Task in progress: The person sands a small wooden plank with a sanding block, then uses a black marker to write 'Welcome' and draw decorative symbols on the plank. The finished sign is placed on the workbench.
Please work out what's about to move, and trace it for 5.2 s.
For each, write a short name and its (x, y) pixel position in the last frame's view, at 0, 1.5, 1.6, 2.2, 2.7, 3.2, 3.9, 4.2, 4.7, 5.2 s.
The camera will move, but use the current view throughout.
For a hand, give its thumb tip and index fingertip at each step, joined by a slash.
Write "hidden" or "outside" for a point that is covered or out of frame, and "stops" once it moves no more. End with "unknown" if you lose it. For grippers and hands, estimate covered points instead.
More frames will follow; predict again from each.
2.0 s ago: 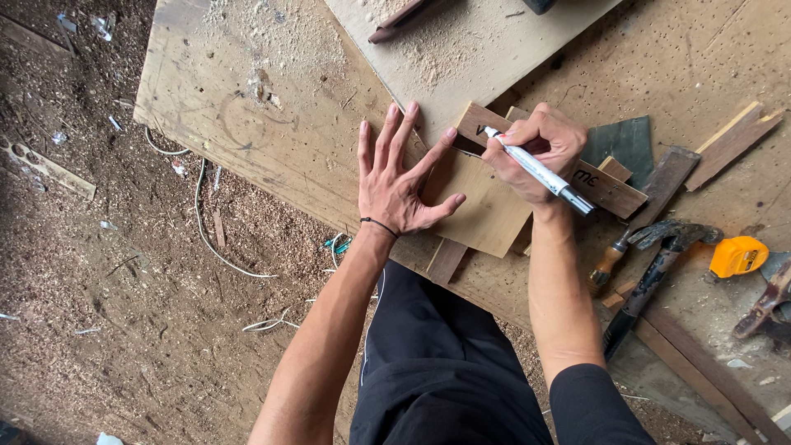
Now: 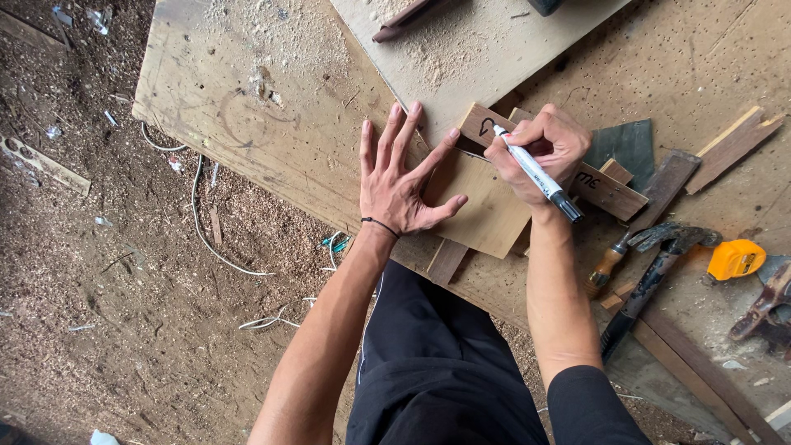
white marker with black cap: (538, 173) (578, 167) (585, 165) (676, 271) (669, 270) (667, 272) (656, 270) (652, 265) stops
left hand: (467, 199)/(457, 132) (463, 199)/(456, 133) (464, 198)/(455, 133) (466, 201)/(455, 134) (462, 205)/(451, 136) (526, 247)/(552, 223) (544, 254)/(571, 208) stops
right hand: (492, 133)/(516, 143) (529, 127)/(545, 141) (539, 126)/(554, 139) (656, 214)/(664, 233) (641, 227)/(650, 232) (627, 234)/(639, 236) (620, 230)/(635, 235) (617, 228)/(635, 235) stops

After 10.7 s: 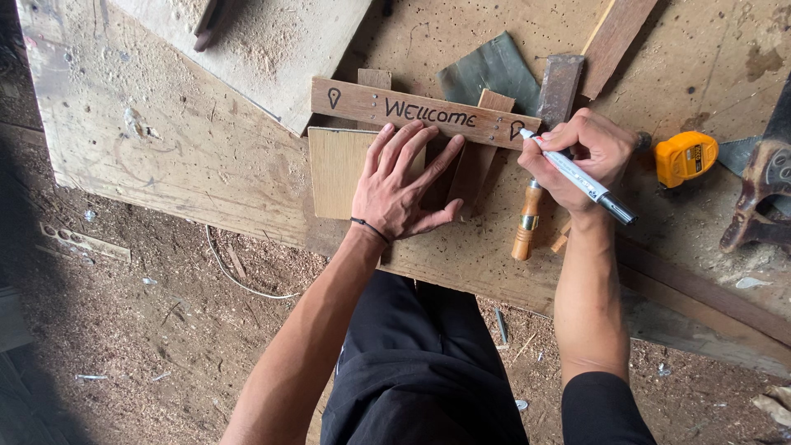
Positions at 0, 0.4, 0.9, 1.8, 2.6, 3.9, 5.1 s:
white marker with black cap: (576, 176) (573, 174) (602, 179) (604, 166) (411, 134) (394, 105) (400, 114)
left hand: (462, 203)/(460, 138) (463, 203)/(461, 139) (463, 203)/(462, 141) (464, 205)/(458, 139) (383, 180)/(372, 167) (310, 106)/(301, 80) (314, 107)/(304, 80)
right hand: (522, 139)/(547, 144) (523, 140)/(547, 145) (545, 136)/(571, 145) (549, 124)/(570, 137) (347, 130)/(381, 110) (332, 98)/(370, 86) (337, 103)/(367, 98)

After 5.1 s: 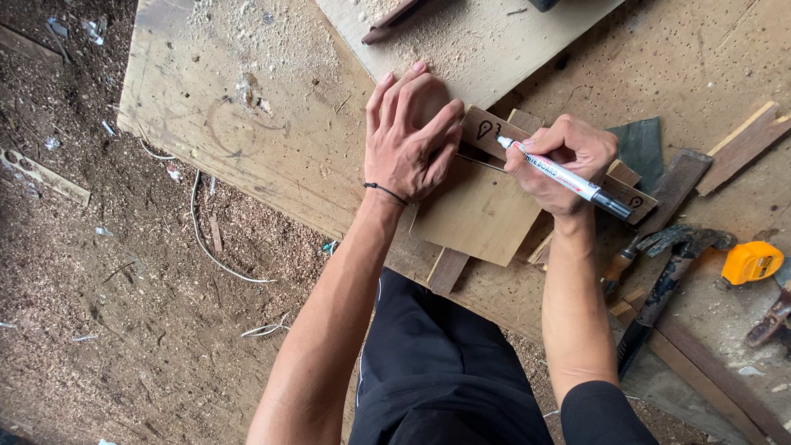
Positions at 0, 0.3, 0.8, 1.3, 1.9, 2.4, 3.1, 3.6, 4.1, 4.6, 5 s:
white marker with black cap: (565, 178) (565, 177) (565, 177) (562, 177) (556, 173) (558, 171) (563, 172) (563, 170) (575, 172) (545, 157) (542, 156)
right hand: (502, 144)/(528, 149) (501, 150)/(528, 151) (499, 150)/(527, 153) (493, 156)/(520, 152) (493, 158)/(518, 147) (496, 148)/(524, 146) (501, 144)/(529, 145) (510, 143)/(530, 143) (521, 139)/(538, 142) (484, 128)/(514, 130) (484, 131)/(514, 132)

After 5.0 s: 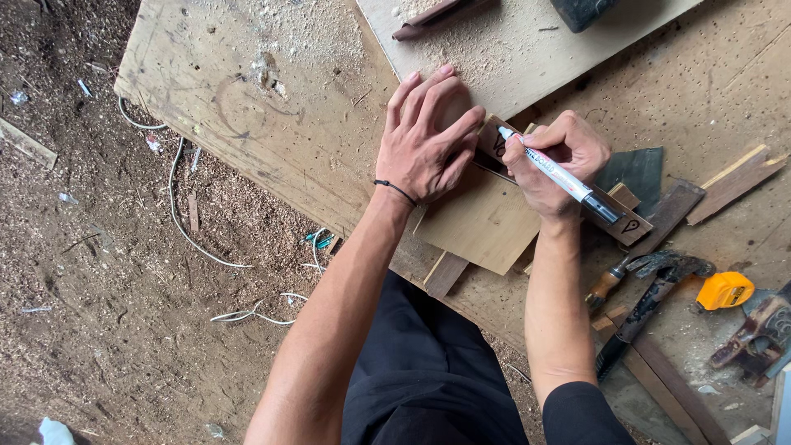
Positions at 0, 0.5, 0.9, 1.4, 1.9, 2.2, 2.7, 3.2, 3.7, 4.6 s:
white marker with black cap: (559, 174) (554, 174) (554, 176) (555, 177) (558, 177) (560, 178) (564, 175) (566, 175) (567, 174) (639, 188)
right hand: (508, 143)/(532, 147) (496, 144)/(523, 147) (493, 147)/(520, 149) (491, 154)/(517, 152) (495, 152)/(517, 152) (498, 149)/(521, 151) (504, 146)/(524, 148) (504, 140)/(530, 145) (509, 135)/(535, 146) (608, 150)/(618, 160)

